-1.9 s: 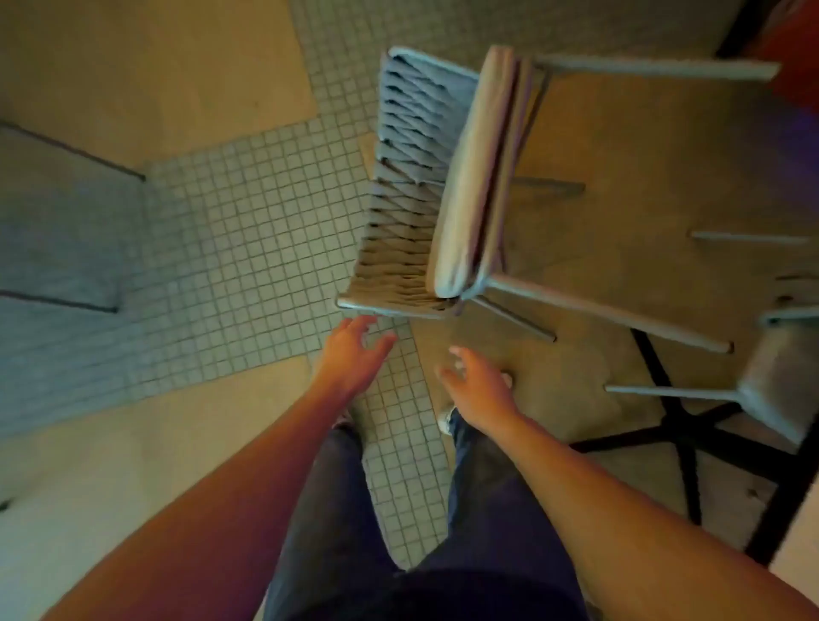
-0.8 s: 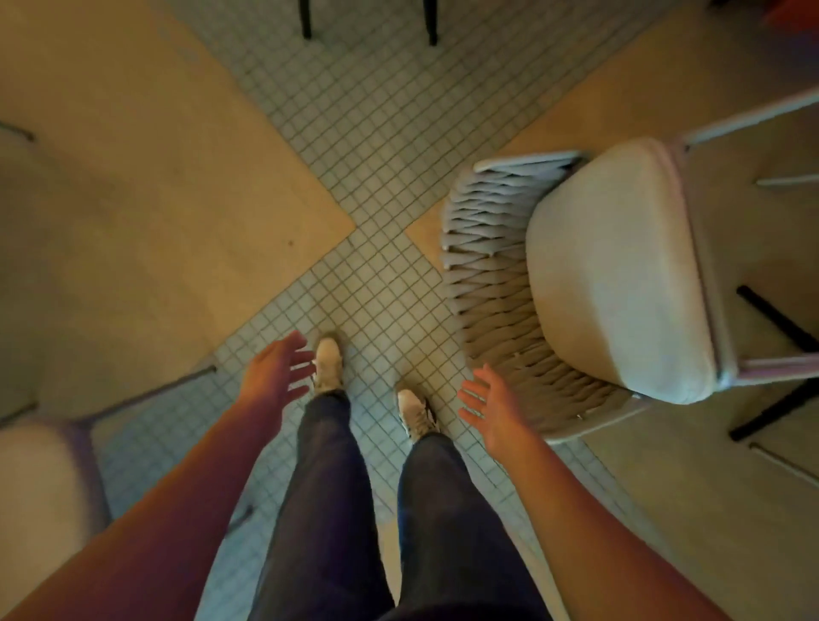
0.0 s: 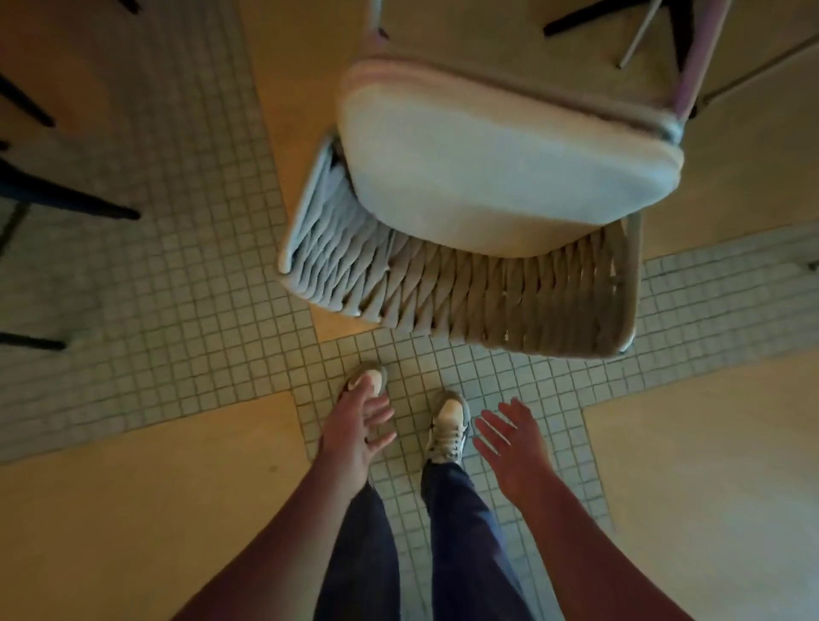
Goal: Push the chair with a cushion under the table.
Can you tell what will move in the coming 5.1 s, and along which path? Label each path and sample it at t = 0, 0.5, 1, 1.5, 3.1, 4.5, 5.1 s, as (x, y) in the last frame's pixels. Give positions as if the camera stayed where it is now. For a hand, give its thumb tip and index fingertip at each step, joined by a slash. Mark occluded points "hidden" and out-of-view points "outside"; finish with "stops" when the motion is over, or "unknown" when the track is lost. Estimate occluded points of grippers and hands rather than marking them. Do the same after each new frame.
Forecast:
woven chair with seat cushion: (486, 205) (486, 205) (439, 270) (491, 290) outside outside outside
left hand: (370, 380)/(378, 387) (387, 320)/(386, 325) (372, 307)/(371, 309) (311, 366)/(304, 372) (382, 46)/outside outside outside
right hand: (508, 405)/(492, 405) (472, 342)/(470, 350) (498, 329)/(493, 333) (535, 420)/(522, 429) (756, 242)/outside outside outside

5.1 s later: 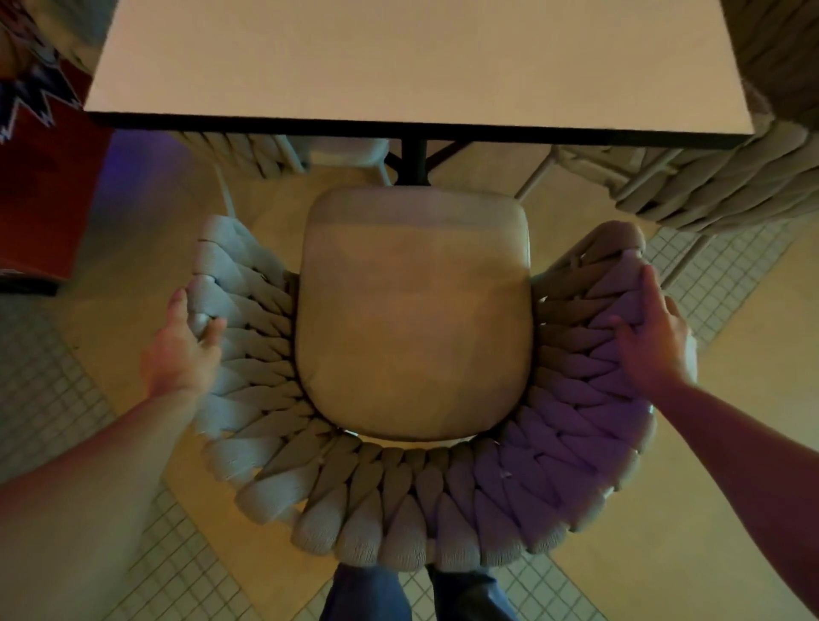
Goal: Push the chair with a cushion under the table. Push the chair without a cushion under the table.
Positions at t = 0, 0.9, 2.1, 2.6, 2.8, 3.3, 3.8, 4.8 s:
woven chair with seat cushion: (420, 371) (409, 371) (414, 374) (414, 381) (674, 230) stops
woven chair with bare slatted seat: (742, 166) (742, 166) (742, 166) (742, 166) (742, 166) (742, 166) (742, 166) (779, 95)
left hand: (223, 319)/(180, 291) (216, 326)/(176, 301) (218, 285)/(191, 247) (225, 291)/(199, 249) (329, 313)/(311, 275) outside/(806, 351) outside outside
right hand: (613, 322)/(649, 267) (611, 326)/(646, 272) (626, 339)/(647, 277) (613, 340)/(645, 291) (633, 351)/(661, 320) outside outside outside

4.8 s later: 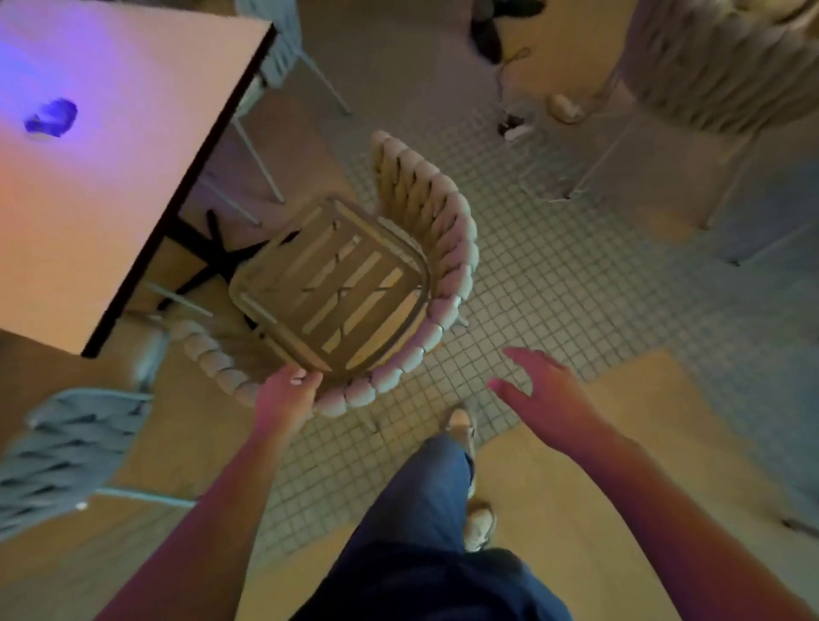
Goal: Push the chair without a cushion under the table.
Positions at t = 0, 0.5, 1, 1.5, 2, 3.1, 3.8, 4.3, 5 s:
woven chair with bare slatted seat: (356, 288) (354, 290) (362, 286) (362, 292) (361, 283) (356, 256) (358, 263) (277, 30) (277, 30)
left hand: (316, 370)/(309, 379) (337, 310)/(334, 323) (253, 320)/(231, 333) (224, 350)/(183, 355) (249, 357)/(213, 369) (264, 326)/(231, 341) (265, 332)/(235, 350) (298, 245)/(279, 259) (378, 33)/(360, 53)
right hand: (489, 378)/(501, 346) (476, 217)/(473, 199) (412, 172)/(391, 143) (407, 172)/(384, 143) (382, 149)/(355, 127) (354, 120)/(323, 102) (352, 127)/(322, 107) (354, 151)/(342, 129) (405, 30)/(391, 26)

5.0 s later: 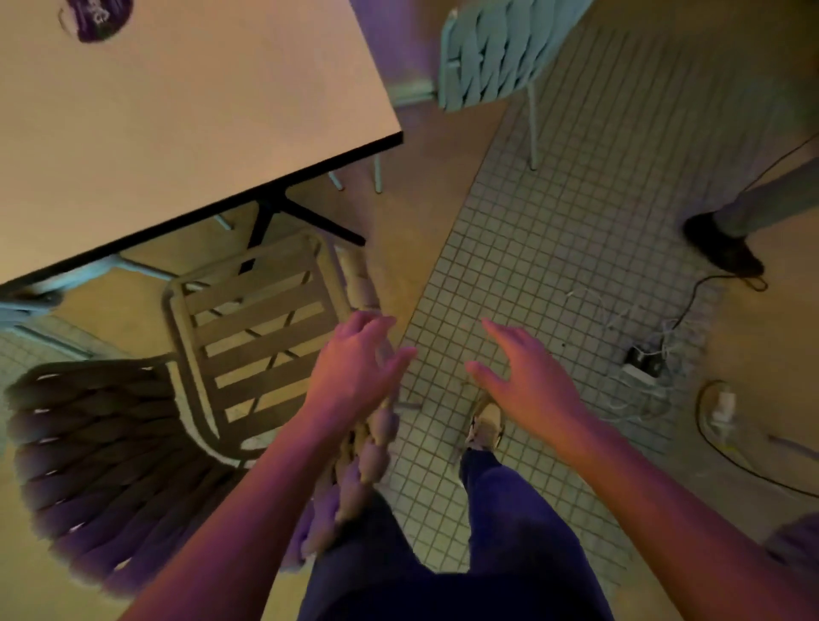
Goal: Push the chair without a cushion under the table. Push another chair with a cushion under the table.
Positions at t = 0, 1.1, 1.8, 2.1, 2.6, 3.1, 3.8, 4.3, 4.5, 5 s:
woven chair with seat cushion: (480, 51) (480, 51) (480, 51) (480, 51) (480, 51) outside (494, 6) (469, 23) (467, 28) (457, 29)
left hand: (415, 344)/(397, 316) outside outside outside outside outside/(549, 9) (557, 22)/(568, 45) (539, 39)/(551, 61) (529, 43)/(540, 68) (518, 46)/(530, 71)
right hand: (468, 358)/(484, 310) outside outside outside outside outside outside outside outside outside

